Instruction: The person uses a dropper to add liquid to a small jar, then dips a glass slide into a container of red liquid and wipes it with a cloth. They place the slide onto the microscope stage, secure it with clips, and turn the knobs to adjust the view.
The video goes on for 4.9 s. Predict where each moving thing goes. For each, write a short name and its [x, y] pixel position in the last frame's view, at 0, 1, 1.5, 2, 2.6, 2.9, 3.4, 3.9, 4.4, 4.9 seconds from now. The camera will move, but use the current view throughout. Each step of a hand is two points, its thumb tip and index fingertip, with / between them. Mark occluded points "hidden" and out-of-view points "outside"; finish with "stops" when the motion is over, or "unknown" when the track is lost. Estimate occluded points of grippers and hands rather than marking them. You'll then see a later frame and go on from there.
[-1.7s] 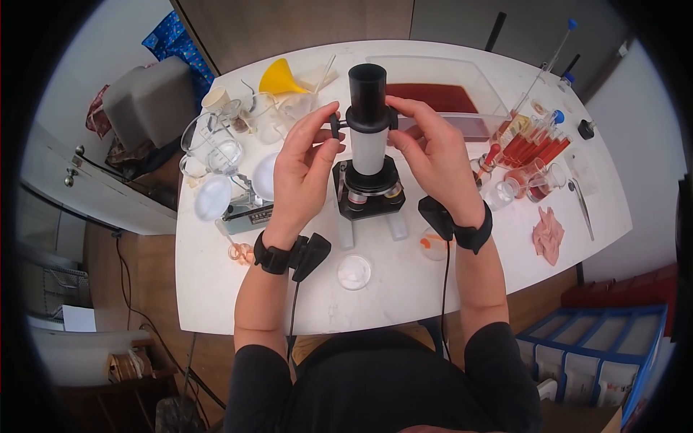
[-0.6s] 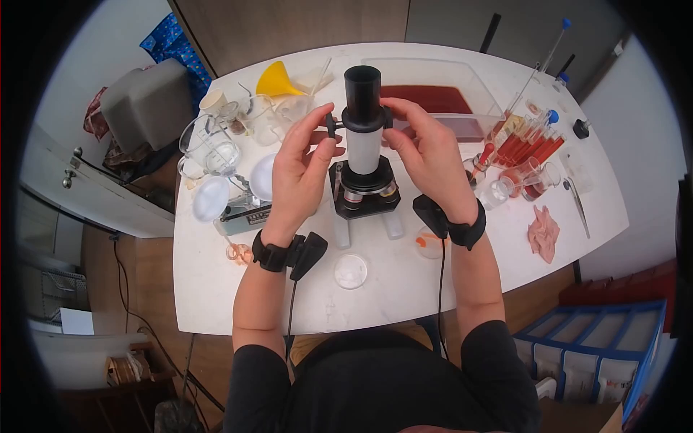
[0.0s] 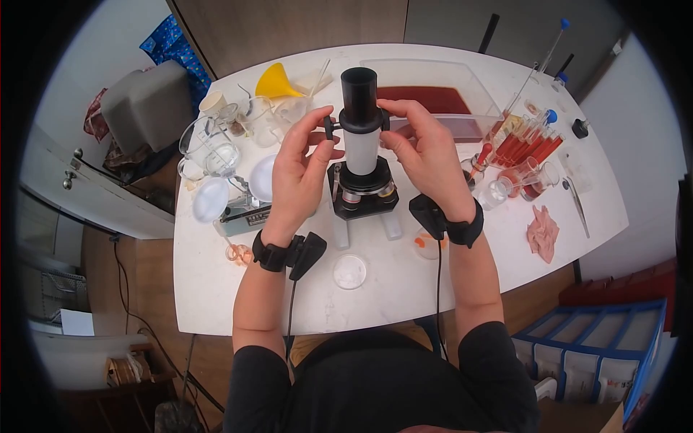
glass microscope slide: [427, 240] [427, 240] [427, 240] [427, 240] [427, 240] [427, 240] [427, 240] [432, 239] [431, 252] [424, 256]
left hand: [331, 142]/[330, 109] [330, 140]/[328, 109] [331, 142]/[330, 110] [303, 146]/[285, 100] [324, 122]/[327, 108] [328, 126]/[330, 111] [383, 253]/[391, 240] [411, 264]/[415, 240] [412, 271]/[416, 251] [398, 276]/[407, 256]
right hand: [382, 134]/[384, 107] [380, 131]/[383, 107] [381, 135]/[383, 107] [432, 152]/[439, 108] [475, 264]/[478, 243] [462, 259]/[466, 234] [453, 257]/[455, 235] [458, 253]/[459, 239] [460, 268]/[460, 252] [498, 244]/[503, 225]

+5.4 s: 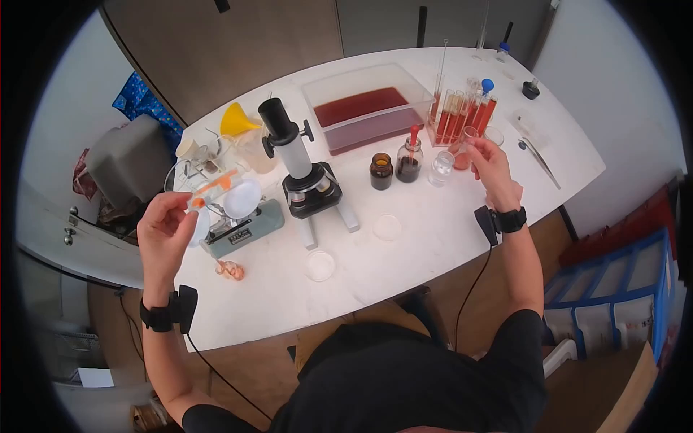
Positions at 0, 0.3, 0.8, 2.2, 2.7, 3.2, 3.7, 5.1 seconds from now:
glass microscope slide: [213, 188] [243, 120] [317, 103] [325, 104] [327, 106] [329, 107] [336, 105] [334, 98]
clear plastic dropper: [455, 153] [453, 153] [457, 154] [459, 152] [458, 150] [472, 138] [429, 52] [342, 58]
left hand: [192, 215]/[190, 198] [224, 133]/[223, 124] [301, 105]/[299, 97] [309, 104]/[308, 97] unknown
right hand: [467, 147]/[466, 143] [465, 146]/[463, 144] [466, 149]/[467, 148] [467, 145]/[465, 145] [464, 146]/[462, 142] [491, 125]/[487, 126] [474, 38]/[463, 41] [354, 33]/[355, 39]

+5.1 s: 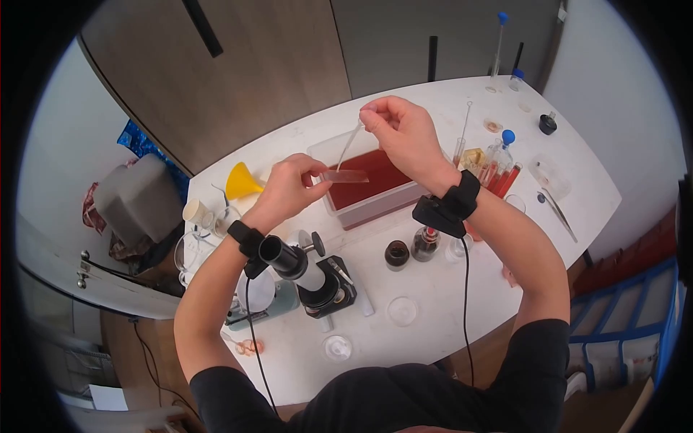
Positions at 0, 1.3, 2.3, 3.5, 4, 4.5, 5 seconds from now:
clear plastic dropper: [351, 141] [367, 143] [371, 139] [365, 143] [368, 140] [363, 143] [370, 140]
right hand: [364, 114]/[365, 116] [384, 116]/[382, 117] [389, 114]/[387, 116] [381, 118]/[381, 117] [384, 118]/[384, 116] [379, 121]/[379, 123] [386, 122]/[384, 122]

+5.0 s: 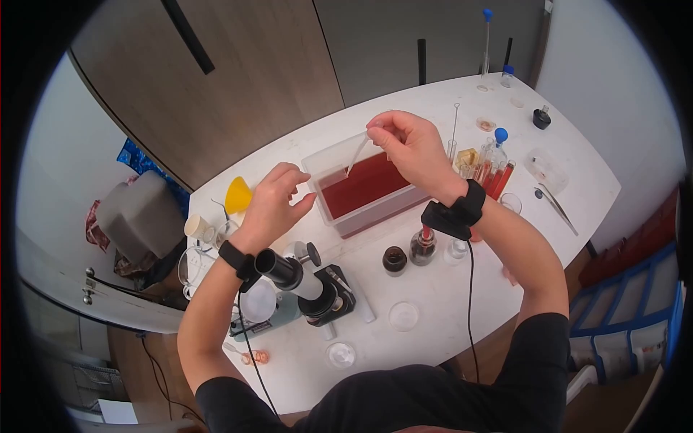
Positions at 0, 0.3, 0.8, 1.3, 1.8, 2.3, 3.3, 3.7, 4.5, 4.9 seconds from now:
glass microscope slide: [327, 180] [326, 180] [321, 186] [307, 176] [327, 202] [319, 195] [316, 204] [316, 212] [438, 283] [502, 321]
clear plastic dropper: [358, 149] [367, 145] [376, 145] [387, 130] [476, 148] [481, 238] [475, 236] stops
crumpled pink cloth: [509, 275] [509, 275] [509, 275] [509, 275] [509, 275] [509, 275] [509, 275] [509, 275] [544, 280] [548, 295]
left hand: [310, 195]/[306, 182] [311, 197]/[308, 182] [309, 203]/[305, 188] [296, 192]/[293, 178] [312, 208]/[311, 192] [303, 211]/[301, 197] [300, 225]/[301, 212] [300, 226]/[301, 213] [390, 346]/[409, 334] [482, 335]/[488, 321]
right hand: [371, 131]/[371, 130] [382, 128]/[381, 124] [394, 133]/[391, 126] [399, 137]/[397, 131] [485, 152]/[485, 141] [496, 235]/[496, 224] [512, 259]/[512, 251] [518, 261]/[519, 254] [539, 280]/[543, 269] [526, 279]/[526, 273]

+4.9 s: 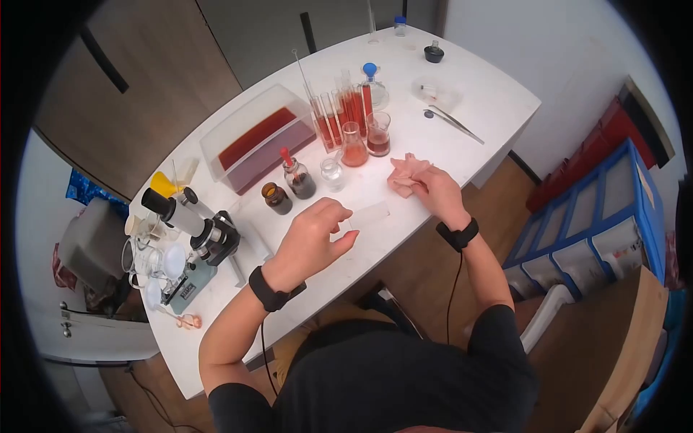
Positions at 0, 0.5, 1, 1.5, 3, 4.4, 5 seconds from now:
glass microscope slide: [367, 216] [341, 229] [341, 243] [286, 253] [275, 273] [290, 277] [269, 293]
crumpled pink cloth: [408, 175] [362, 215] [350, 231] [378, 189] [315, 241] [264, 255] [314, 225]
left hand: [350, 235]/[347, 217] [329, 242]/[323, 226] [331, 253]/[328, 237] [282, 269]/[272, 253] [274, 284]/[262, 272] [291, 286]/[282, 277] [266, 300]/[256, 285]
right hand: [415, 186]/[414, 180] [387, 210]/[381, 210] [364, 226]/[368, 217] [394, 187]/[400, 178] [353, 230]/[343, 215] [311, 274]/[284, 265] [354, 216]/[350, 207]

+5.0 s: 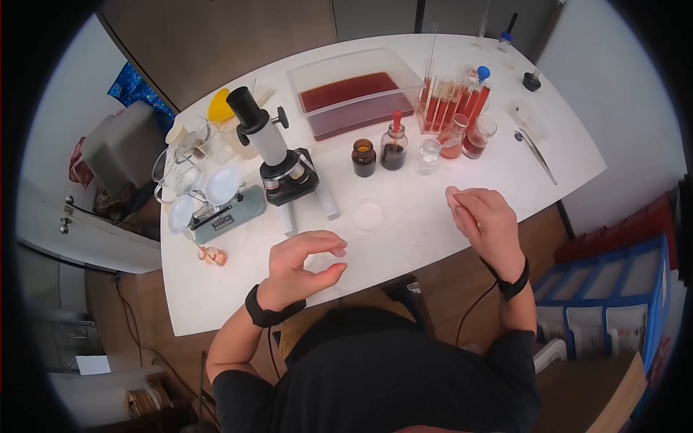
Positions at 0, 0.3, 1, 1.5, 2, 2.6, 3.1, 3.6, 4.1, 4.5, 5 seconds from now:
glass microscope slide: [344, 257] [302, 252] stops
crumpled pink cloth: [457, 206] [462, 212] [459, 211] [459, 211] [460, 211] [479, 199] [494, 191] [467, 206] stops
left hand: [336, 263]/[337, 244] [303, 263]/[296, 243] [280, 266]/[278, 251] stops
right hand: [458, 208]/[459, 198] [473, 213]/[472, 195] [471, 218]/[471, 202] [469, 218]/[470, 201] [468, 224]/[470, 203] [490, 201]/[484, 196] [502, 195]/[499, 186] [477, 211]/[477, 197] [472, 209]/[473, 202] [470, 209]/[471, 195] [480, 208]/[474, 197]

